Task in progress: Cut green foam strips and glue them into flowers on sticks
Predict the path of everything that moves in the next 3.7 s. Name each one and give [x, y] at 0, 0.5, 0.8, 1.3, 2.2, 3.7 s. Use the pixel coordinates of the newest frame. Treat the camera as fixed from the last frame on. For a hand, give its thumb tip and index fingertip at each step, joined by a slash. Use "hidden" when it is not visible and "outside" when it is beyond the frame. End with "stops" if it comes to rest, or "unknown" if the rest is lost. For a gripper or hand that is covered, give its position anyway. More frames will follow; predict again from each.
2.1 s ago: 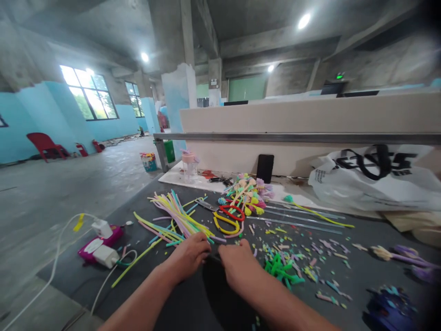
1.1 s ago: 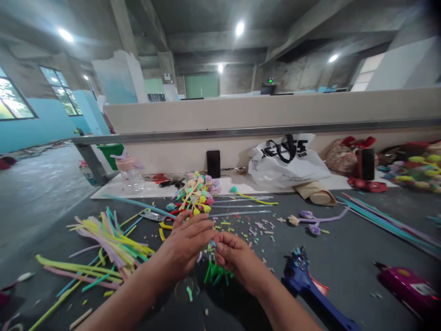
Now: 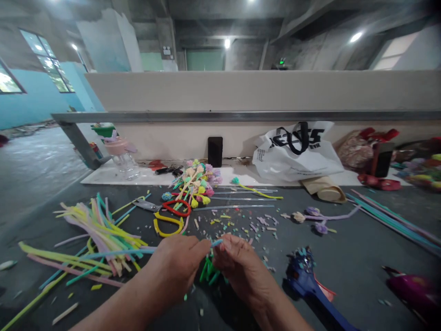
light blue pipe cleaner strip: [147, 250] [136, 287] [122, 295] [122, 277] [137, 266] [142, 255]
left hand: [202, 257]/[207, 255] [213, 257]/[212, 268] [208, 254]/[205, 267] [198, 251]/[195, 265] [202, 254]/[198, 265] [204, 265]/[210, 269]
right hand: [225, 244]/[228, 256] [214, 244]/[213, 247] [217, 246]/[212, 253] [211, 261]/[211, 269] [208, 259]/[210, 266] [213, 267]/[216, 273]

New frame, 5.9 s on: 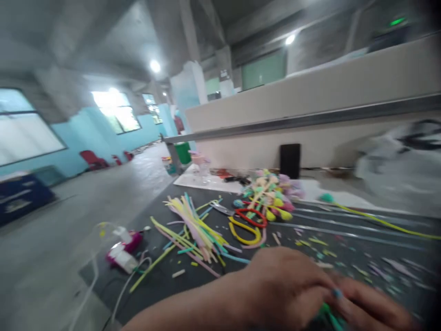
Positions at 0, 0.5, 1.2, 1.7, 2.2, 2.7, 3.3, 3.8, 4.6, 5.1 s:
light blue pipe cleaner strip: [241, 260] [234, 268] [325, 288] [319, 282] [238, 271] [239, 250] [320, 288] [239, 280] [305, 283] [273, 301]
left hand: [327, 293]/[338, 300] [331, 303]/[342, 303] [316, 282]/[324, 302] [313, 282]/[314, 294] [299, 275]/[302, 287] [300, 284]/[302, 293] [305, 275]/[312, 285] [308, 287]/[307, 295] [302, 285]/[301, 296] [314, 272]/[299, 274]

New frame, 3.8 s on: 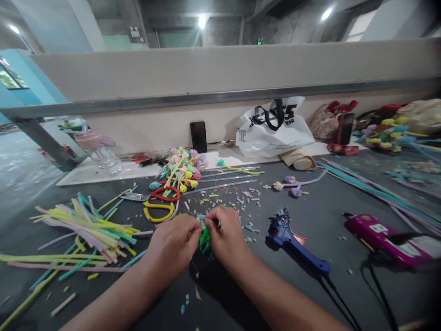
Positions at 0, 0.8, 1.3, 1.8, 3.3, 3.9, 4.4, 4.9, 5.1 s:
light blue pipe cleaner strip: [139, 257] [197, 226] [166, 257] [201, 225] [197, 217] [196, 216] stops
left hand: [197, 229]/[198, 235] [194, 229]/[193, 238] [198, 216]/[191, 223] [200, 229]/[206, 225] [202, 230]/[197, 242] [198, 219]/[191, 224] [199, 219]/[191, 221] [196, 222]/[195, 215] [194, 214]/[193, 213]
right hand: [208, 220]/[208, 225] [206, 233]/[202, 235] [200, 226]/[204, 228] [238, 196]/[241, 194] [207, 223]/[200, 230] [205, 227]/[191, 228] [205, 224]/[191, 226] stops

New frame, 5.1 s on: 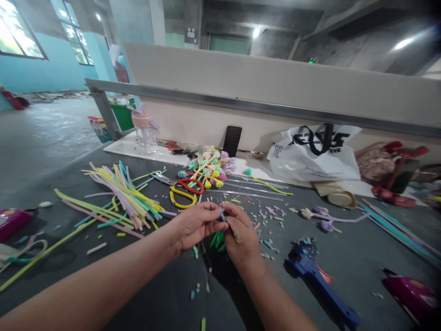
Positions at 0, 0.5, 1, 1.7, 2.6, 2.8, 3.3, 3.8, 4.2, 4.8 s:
light blue pipe cleaner strip: [223, 213] [217, 215] [210, 218] [219, 205] [224, 224] [222, 223] [230, 226] [190, 252] [182, 252] [189, 253]
left hand: [223, 212]/[222, 212] [211, 197]/[204, 205] [199, 186]/[197, 191] unknown
right hand: [228, 224]/[217, 224] [220, 229]/[221, 229] [221, 255]/[222, 250] [237, 230]/[235, 229] [232, 232]/[232, 232] [231, 238]/[230, 237] [233, 234]/[229, 233] [224, 229]/[224, 215] [225, 226]/[227, 224] [231, 228]/[233, 226]

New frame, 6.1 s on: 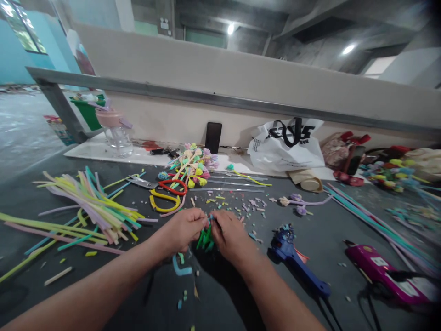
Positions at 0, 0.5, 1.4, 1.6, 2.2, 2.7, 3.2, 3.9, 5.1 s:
light blue pipe cleaner strip: [175, 262] [180, 252] [182, 254] [187, 249] [185, 252] [183, 249] [195, 263] [195, 270] [202, 277]
left hand: [210, 218]/[203, 227] [213, 220]/[205, 228] [203, 217]/[204, 224] [203, 217]/[205, 222] [202, 219]/[203, 225] [202, 218]/[199, 226] [213, 220]/[208, 228] [219, 224]/[210, 235] [223, 230]/[220, 242]
right hand: [212, 222]/[208, 224] [215, 222]/[212, 225] [210, 224]/[207, 229] [211, 221]/[209, 222] [213, 223]/[210, 228] [214, 220]/[214, 226] [215, 215]/[211, 211] [216, 214]/[214, 217] [222, 211]/[221, 220]

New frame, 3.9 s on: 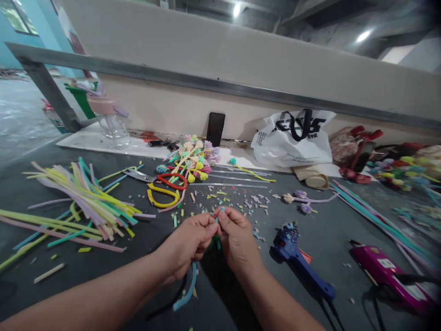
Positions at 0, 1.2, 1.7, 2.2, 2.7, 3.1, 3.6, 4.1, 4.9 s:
light blue pipe cleaner strip: [194, 272] [202, 279] [199, 269] [206, 284] [197, 267] [192, 265] [195, 269] [178, 249] [176, 266]
left hand: [221, 223]/[211, 235] [225, 229]/[221, 241] [217, 219]/[216, 231] [228, 230]/[225, 244] [224, 227]/[220, 227] [223, 223]/[220, 226] [225, 221]/[217, 233] [201, 207]/[201, 210] [191, 220]/[187, 227]
right hand: [219, 212]/[216, 215] [225, 209]/[224, 218] [233, 205]/[227, 206] [231, 206]/[230, 212] [229, 209]/[226, 217] [222, 212]/[225, 220] [225, 213]/[223, 221] [248, 197]/[244, 193] [213, 227]/[210, 231]

